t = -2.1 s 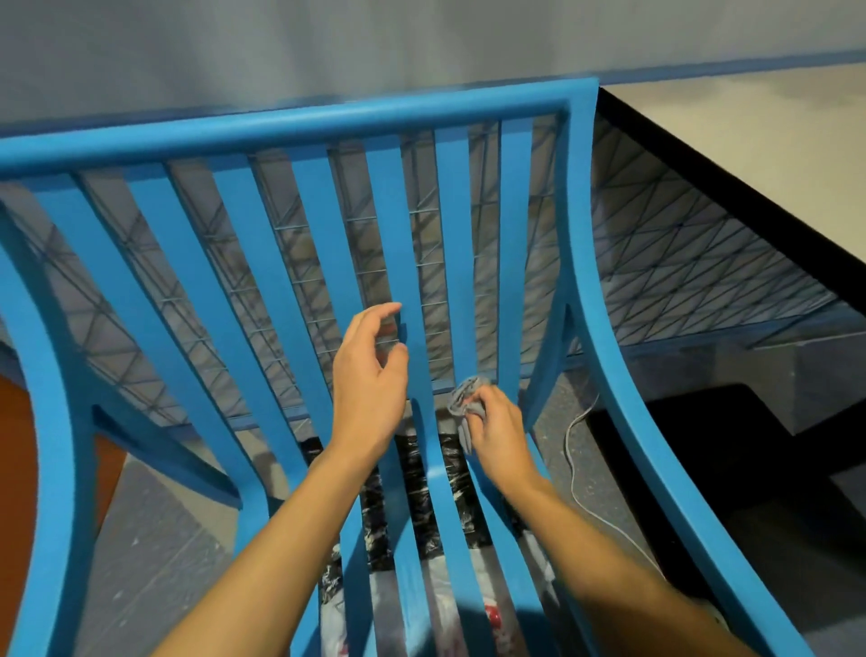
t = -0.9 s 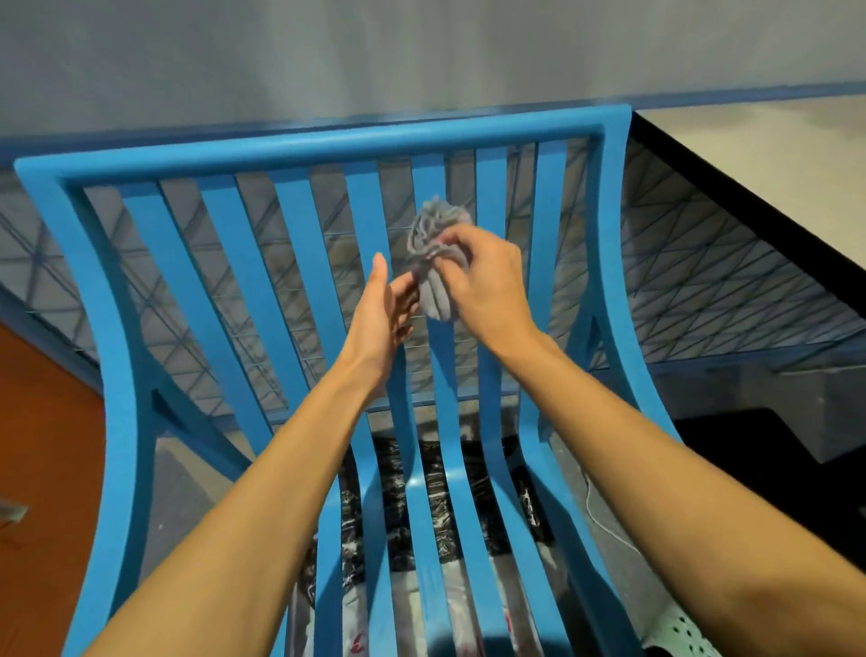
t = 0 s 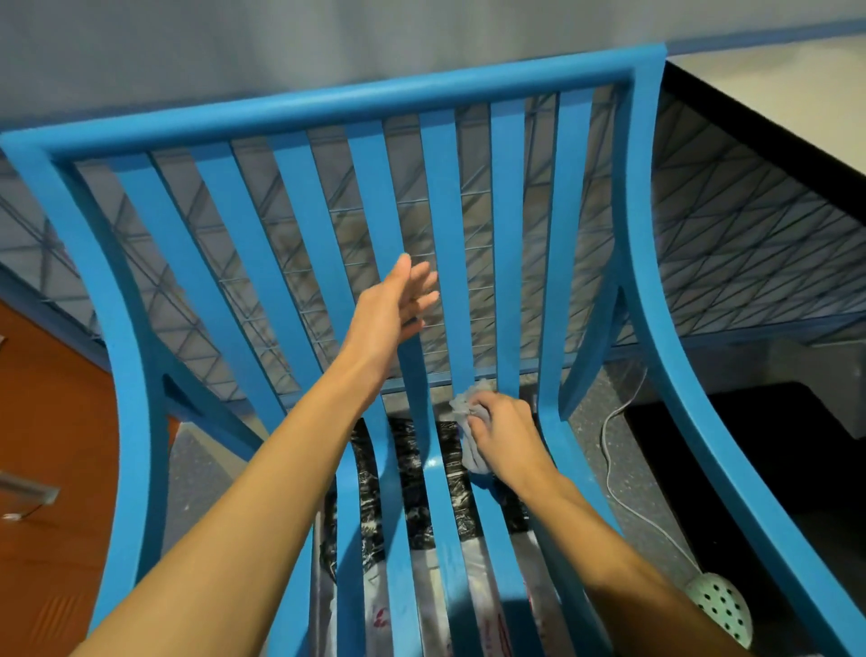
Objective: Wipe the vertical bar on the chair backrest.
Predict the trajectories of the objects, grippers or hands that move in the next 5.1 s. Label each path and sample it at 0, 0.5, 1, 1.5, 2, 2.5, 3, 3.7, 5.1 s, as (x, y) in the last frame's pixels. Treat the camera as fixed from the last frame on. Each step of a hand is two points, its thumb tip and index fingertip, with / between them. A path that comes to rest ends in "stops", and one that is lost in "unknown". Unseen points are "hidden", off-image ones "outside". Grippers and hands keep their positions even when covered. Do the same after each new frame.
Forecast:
gray wiping cloth: (470, 420) (398, 229) (392, 276) (412, 375) (378, 372) (310, 246) (352, 329) (234, 224) (329, 468)
left hand: (408, 258)/(435, 264) (323, 232)/(346, 219) (296, 225)/(366, 230) (305, 271)/(375, 275) (311, 338)/(320, 316) (240, 277)/(228, 232) (183, 243)/(233, 225) (149, 229)/(236, 232) (210, 396)/(241, 390)
right hand: (477, 412)/(466, 400) (399, 218)/(389, 206) (392, 264)/(384, 258) (414, 372)/(404, 368) (383, 349)/(376, 342) (326, 261)/(314, 251) (361, 342)/(349, 334) (227, 213)/(224, 177) (339, 443)/(332, 440)

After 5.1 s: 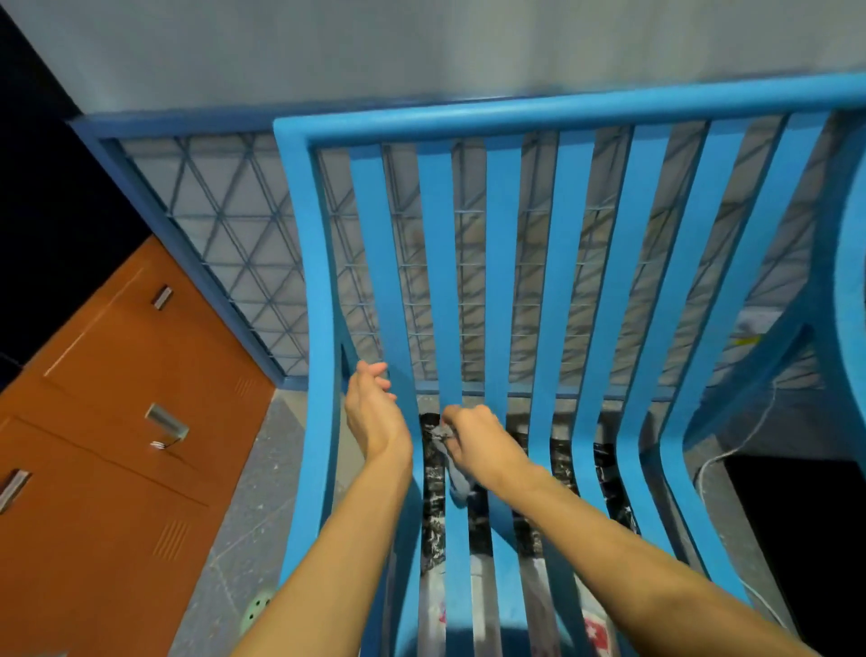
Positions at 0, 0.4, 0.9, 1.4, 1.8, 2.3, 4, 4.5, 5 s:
gray wiping cloth: (448, 454) (365, 186) (369, 221) (403, 421) (456, 529) outside (760, 626) (740, 584) hidden
left hand: (363, 366)/(391, 366) (352, 347)/(383, 331) (348, 353)/(382, 334) (375, 393)/(398, 386) (431, 461)/(443, 450) outside/(720, 629) (755, 621)/(705, 534) (761, 626)/(703, 541) (730, 566)/(691, 497)
right hand: (459, 432)/(452, 427) (371, 188)/(360, 167) (377, 213)/(367, 189) (416, 422)/(407, 409) (451, 505)/(449, 496) outside/(724, 586) (776, 649)/(789, 656) (741, 590)/(753, 601) (754, 640)/(744, 626)

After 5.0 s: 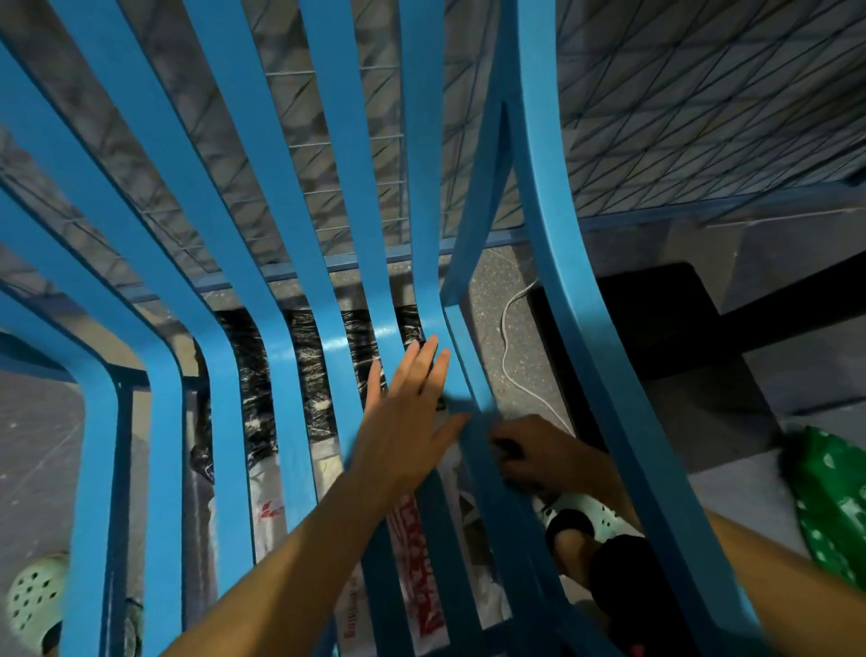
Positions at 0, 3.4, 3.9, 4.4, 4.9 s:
gray wiping cloth: hidden (590, 620) (712, 575) outside hidden
left hand: (465, 413)/(443, 351) outside/(554, 618) outside/(531, 618) outside unknown
right hand: (500, 463)/(498, 451) (616, 608)/(596, 604) (683, 561)/(662, 532) outside unknown

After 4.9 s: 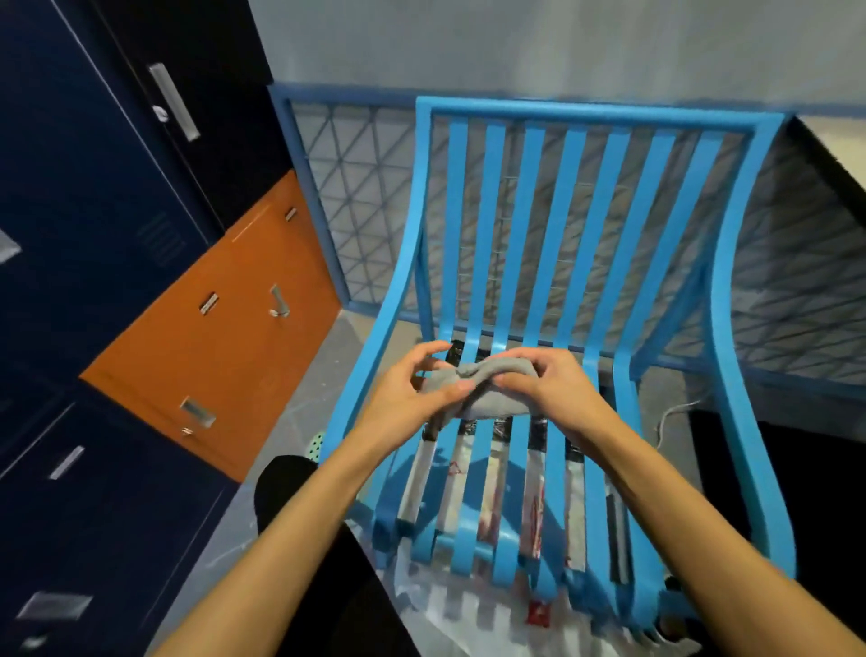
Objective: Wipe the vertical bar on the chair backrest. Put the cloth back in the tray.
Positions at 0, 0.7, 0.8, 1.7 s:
gray wiping cloth: (480, 387) (536, 413) (531, 385) outside
left hand: (468, 383)/(454, 346) (512, 380)/(511, 360) (495, 349)/(494, 329) outside
right hand: (495, 382)/(483, 370) (552, 404)/(536, 379) (551, 378)/(542, 369) outside

